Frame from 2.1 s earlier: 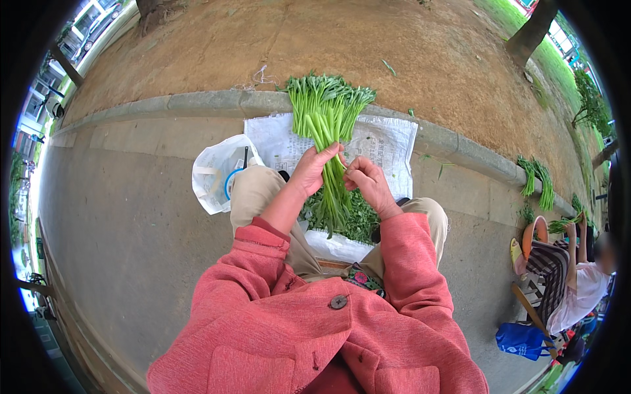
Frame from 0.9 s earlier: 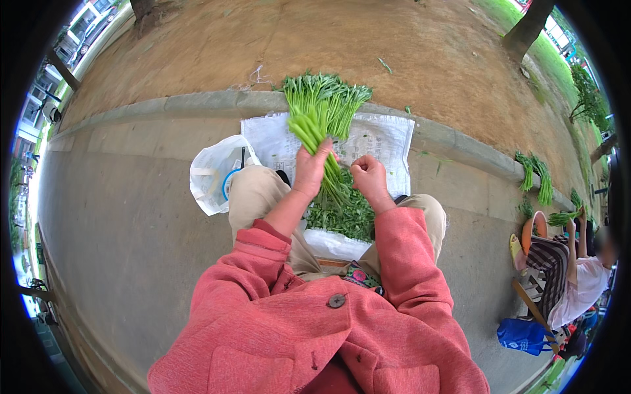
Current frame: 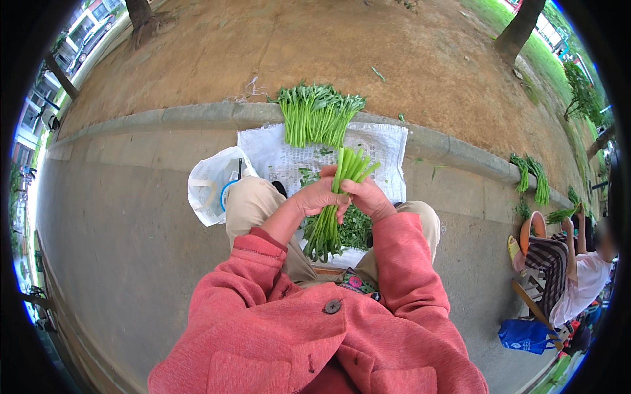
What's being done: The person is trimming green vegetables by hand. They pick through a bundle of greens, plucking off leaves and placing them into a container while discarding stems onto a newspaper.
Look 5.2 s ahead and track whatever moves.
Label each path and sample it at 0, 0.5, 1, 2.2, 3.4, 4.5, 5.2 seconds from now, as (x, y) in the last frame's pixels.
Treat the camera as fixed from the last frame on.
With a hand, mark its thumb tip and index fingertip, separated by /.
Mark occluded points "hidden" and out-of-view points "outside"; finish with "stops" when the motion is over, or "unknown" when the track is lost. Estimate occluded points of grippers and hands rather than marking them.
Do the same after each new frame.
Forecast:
bunch of long-stemmed leafy greens: (333, 201) (329, 186) (329, 186) (361, 181) (382, 177) (383, 185) (382, 184)
left hand: (350, 198)/(354, 199) (347, 185)/(347, 172) (349, 186)/(346, 171) (343, 204)/(348, 173) (322, 203)/(323, 182) (331, 188)/(334, 181) (335, 191)/(335, 188)
right hand: (347, 183)/(329, 168) (333, 178)/(336, 169) (341, 175)/(344, 172) (363, 161)/(360, 158) (417, 147)/(412, 143) (423, 150)/(417, 143) (417, 151)/(410, 144)

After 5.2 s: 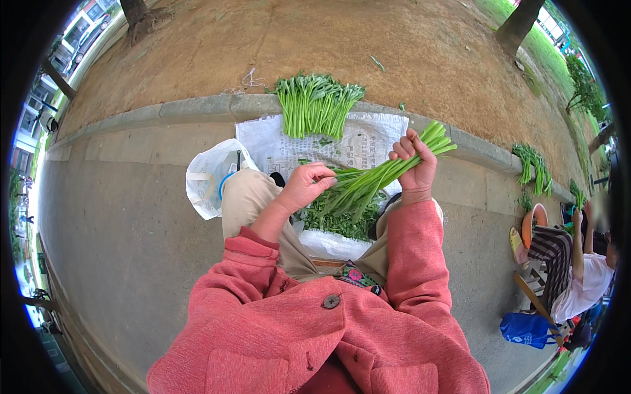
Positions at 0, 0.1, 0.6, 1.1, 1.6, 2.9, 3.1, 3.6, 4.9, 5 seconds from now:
bunch of long-stemmed leafy greens: (383, 174) (382, 175) (386, 174) (349, 187) (334, 178) (338, 172) (315, 149) (300, 148) stops
left hand: (334, 182)/(334, 179) (334, 180)/(333, 178) (311, 165)/(308, 156) (342, 188)/(357, 162) (351, 176)/(348, 178) (356, 167)/(358, 157) (317, 118)/(317, 122) (291, 111)/(295, 122) (286, 112)/(290, 121) (297, 115)/(299, 123)
right hand: (418, 140)/(411, 133) (419, 140)/(411, 133) (425, 141)/(417, 132) (352, 164)/(346, 164) (340, 165)/(338, 158) (337, 155)/(334, 142) (365, 141)/(364, 131) (360, 167)/(353, 168) (367, 163)/(367, 168) (357, 169)/(362, 173)

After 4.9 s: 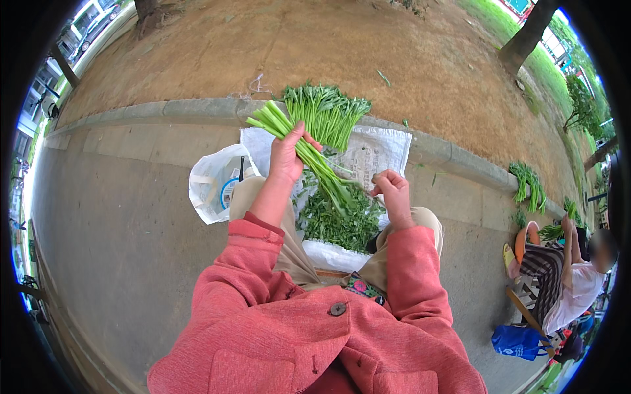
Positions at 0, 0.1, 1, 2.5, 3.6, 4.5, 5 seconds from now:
bunch of long-stemmed leafy greens: (310, 157) (314, 157) (349, 197) (350, 187) (350, 188) (348, 195) (371, 182)
left hand: (301, 122)/(304, 131) (312, 126)/(313, 134) (366, 196)/(369, 188) (359, 199)/(358, 189) (361, 202)/(363, 188) (363, 204)/(366, 192) (345, 188)/(350, 172)
right hand: (375, 177)/(375, 182) (365, 183)/(369, 187) (353, 181)/(357, 164) (395, 177)/(397, 177) (389, 189)/(393, 188) (348, 196)/(339, 170) (352, 184)/(350, 178)

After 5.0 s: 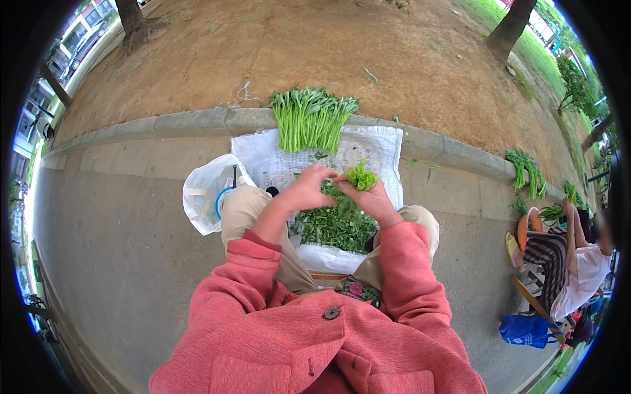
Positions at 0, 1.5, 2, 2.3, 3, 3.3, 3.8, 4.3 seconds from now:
bunch of long-stemmed leafy greens: (359, 183) (351, 192) (357, 190) (354, 195) (355, 198) (356, 196) (359, 189) (340, 207)
left hand: (334, 191)/(338, 175) (328, 185)/(327, 185) (309, 172)/(304, 172) (323, 182)/(324, 181) (322, 200)/(320, 200) (322, 198)/(320, 197) (311, 169)/(308, 172) (353, 209)/(353, 178)
right hand: (339, 187)/(337, 181) (349, 196)/(343, 188) (350, 194)/(346, 185) (347, 198)/(341, 190) (346, 203)/(341, 198) (347, 201)/(343, 196) (350, 193)/(346, 184) (346, 180)/(340, 171)

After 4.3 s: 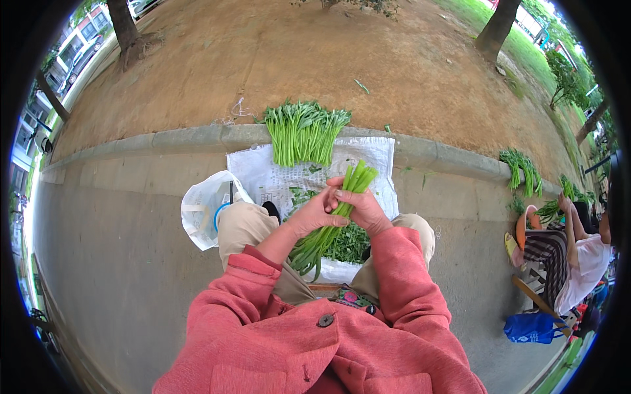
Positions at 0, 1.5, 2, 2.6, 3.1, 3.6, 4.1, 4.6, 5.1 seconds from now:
bunch of long-stemmed leafy greens: (333, 219) (300, 185) (299, 184) (294, 184) (325, 206) (337, 215) (348, 207) stops
left hand: (346, 220)/(345, 189) (290, 150)/(296, 160) (290, 150)/(295, 161) (284, 151)/(290, 162) (346, 196)/(344, 193) (351, 209)/(354, 194) (339, 211)/(337, 205) (339, 211)/(337, 210) (336, 205)/(336, 211)
right hand: (337, 192)/(332, 183) (344, 189)/(339, 191) (334, 204)/(333, 201) (344, 198)/(344, 196) (336, 197)/(332, 181) (337, 187)/(332, 184) (357, 174)/(351, 177) (354, 176)/(350, 177) (347, 180)/(345, 183)

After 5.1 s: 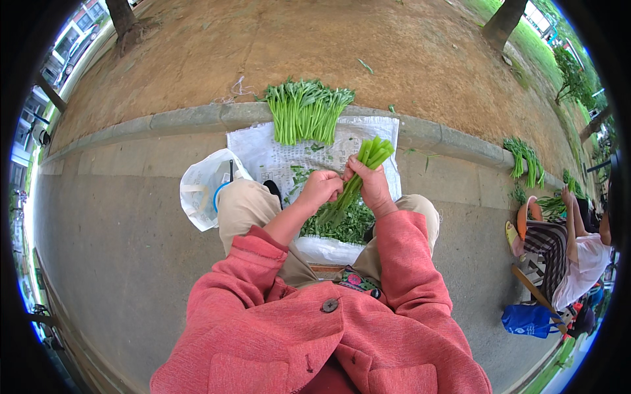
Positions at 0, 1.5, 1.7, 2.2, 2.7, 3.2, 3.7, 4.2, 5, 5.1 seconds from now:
bunch of long-stemmed leafy greens: (354, 184) (356, 180) (355, 180) (366, 175) (339, 201) (330, 186) (330, 185) (330, 189) (335, 183) (335, 183)
left hand: (340, 184)/(340, 190) (342, 187)/(340, 184) (341, 186)/(337, 186) (330, 181)/(326, 180) (340, 180)/(352, 172) (331, 152)/(338, 155) (322, 146)/(337, 147) (311, 139)/(323, 131) (324, 152)/(322, 153) (323, 151)/(322, 152)
right hand: (352, 158)/(350, 161) (346, 164)/(342, 162) (344, 166)/(341, 164) (377, 149)/(371, 154) (331, 187)/(327, 185) (320, 196)/(319, 175) (319, 197)/(319, 191) (320, 200)/(318, 194) (321, 190)/(321, 186) (321, 190)/(321, 186)

